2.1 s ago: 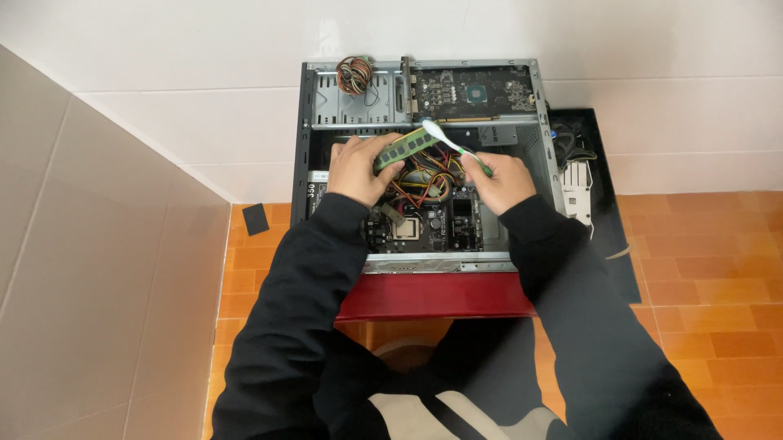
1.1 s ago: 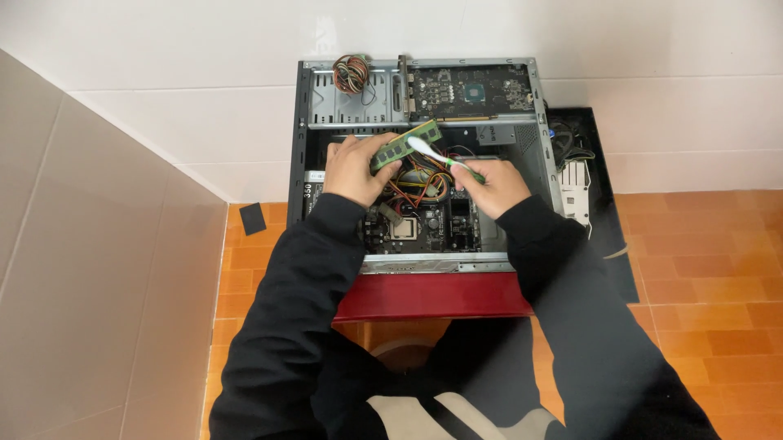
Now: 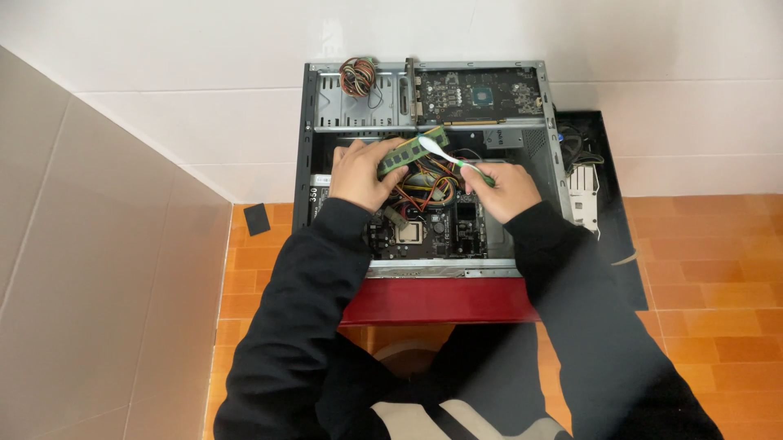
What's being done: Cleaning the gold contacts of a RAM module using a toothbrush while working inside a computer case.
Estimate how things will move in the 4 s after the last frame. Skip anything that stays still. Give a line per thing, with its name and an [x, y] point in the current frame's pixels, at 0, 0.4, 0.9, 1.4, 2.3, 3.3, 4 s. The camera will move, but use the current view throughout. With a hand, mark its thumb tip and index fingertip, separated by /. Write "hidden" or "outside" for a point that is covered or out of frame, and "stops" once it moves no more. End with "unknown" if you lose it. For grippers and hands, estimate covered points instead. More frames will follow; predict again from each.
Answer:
left hand: [404, 169]/[402, 141] [405, 170]/[403, 141] [404, 170]/[402, 143] [406, 171]/[400, 157] [405, 169]/[403, 155] [405, 167]/[409, 154] [407, 171]/[404, 164]

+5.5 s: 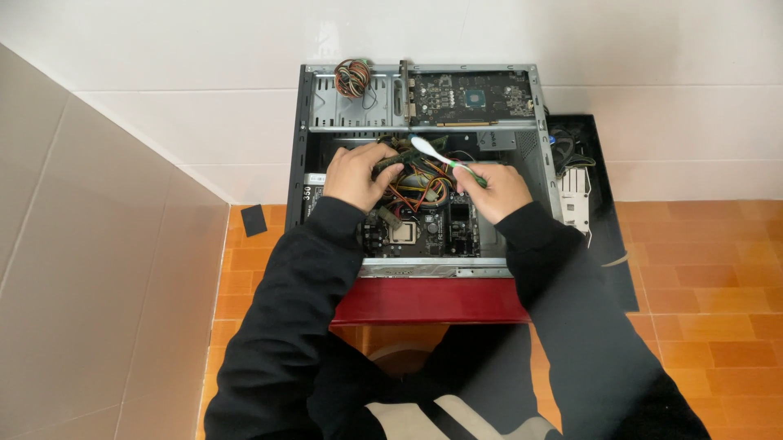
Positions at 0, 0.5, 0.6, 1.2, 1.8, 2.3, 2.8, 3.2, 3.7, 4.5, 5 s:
green RAM module: [406, 155] [406, 167] [406, 168] [410, 181] [418, 185] [425, 184] [422, 188] [420, 183] [410, 162] stops
left hand: [399, 165]/[395, 165] [400, 171]/[400, 170] [401, 173]/[402, 171] [409, 184]/[397, 185] [420, 182]/[407, 181] [423, 180]/[427, 176] [431, 201]/[433, 172] [424, 194]/[428, 164] [415, 169]/[409, 150] [406, 162]/[404, 163] [405, 162]/[399, 167]

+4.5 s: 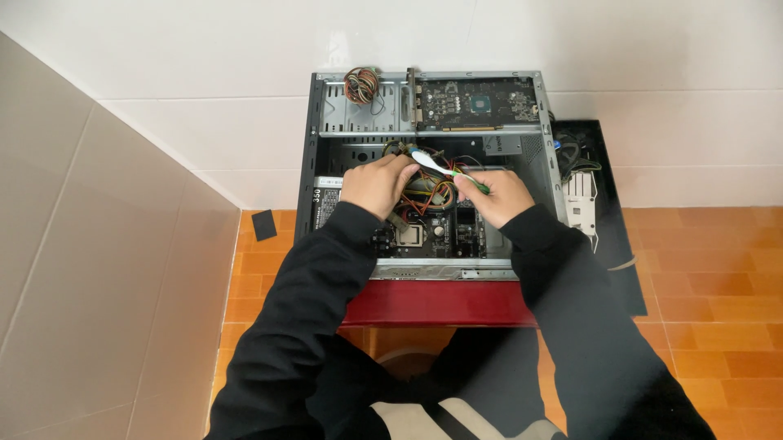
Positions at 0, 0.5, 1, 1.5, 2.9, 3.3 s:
left hand: [413, 166]/[411, 167] [413, 166]/[406, 171] [412, 166]/[403, 176] [413, 167]/[403, 173] [412, 170]/[403, 177] [416, 177]/[406, 184]

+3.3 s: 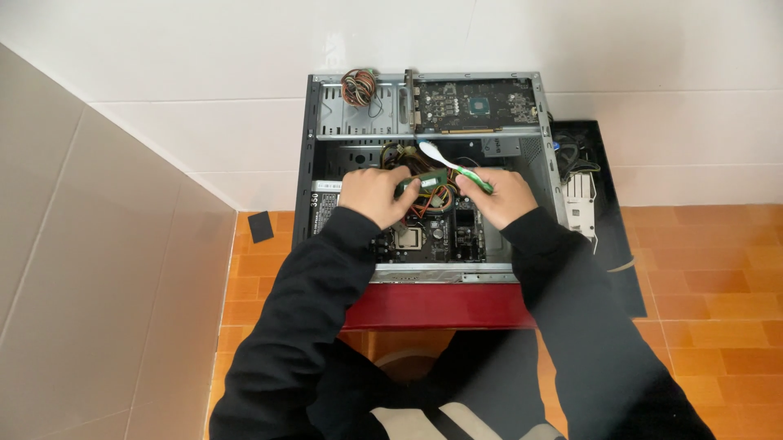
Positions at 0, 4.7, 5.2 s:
green RAM module: [418, 182] [421, 206] [437, 195]
right hand: [457, 179]/[465, 197] [454, 194]/[460, 198] [473, 182]/[494, 196]

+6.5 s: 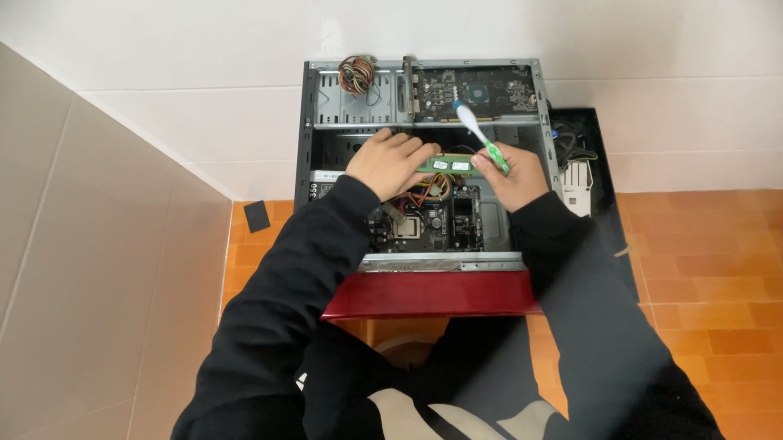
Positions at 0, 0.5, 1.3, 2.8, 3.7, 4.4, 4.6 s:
green RAM module: [440, 164] [417, 144] stops
green and white toothbrush: [485, 139] [464, 158] stops
left hand: [432, 172]/[432, 148] [415, 161]/[409, 137] [410, 165]/[409, 139] [409, 167]/[409, 144] [413, 155]/[404, 147] [411, 152]/[403, 158] [411, 151]/[403, 158]
right hand: [474, 159]/[476, 168] [467, 165]/[479, 187] stops

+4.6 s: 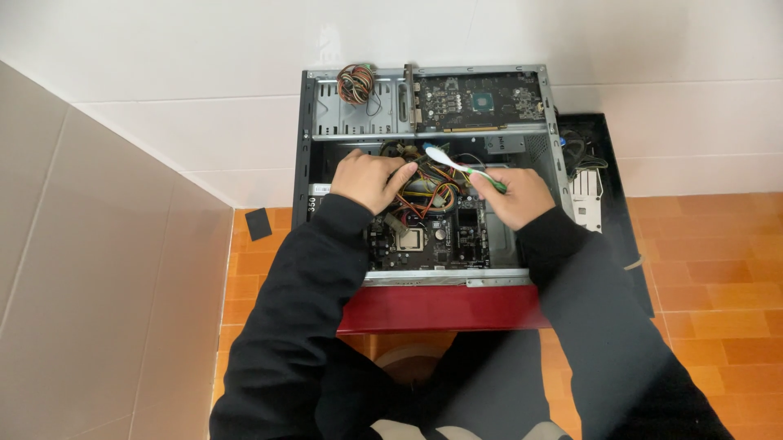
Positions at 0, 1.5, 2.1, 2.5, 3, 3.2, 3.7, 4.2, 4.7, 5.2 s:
left hand: [414, 162]/[406, 168] [421, 178]/[404, 160] [417, 177]/[403, 156] [416, 175]/[402, 155] [415, 174]/[400, 154] [416, 171]/[400, 153] [412, 162]/[404, 155] [409, 159]/[408, 161] [411, 156]/[407, 181] [414, 162]/[409, 176]

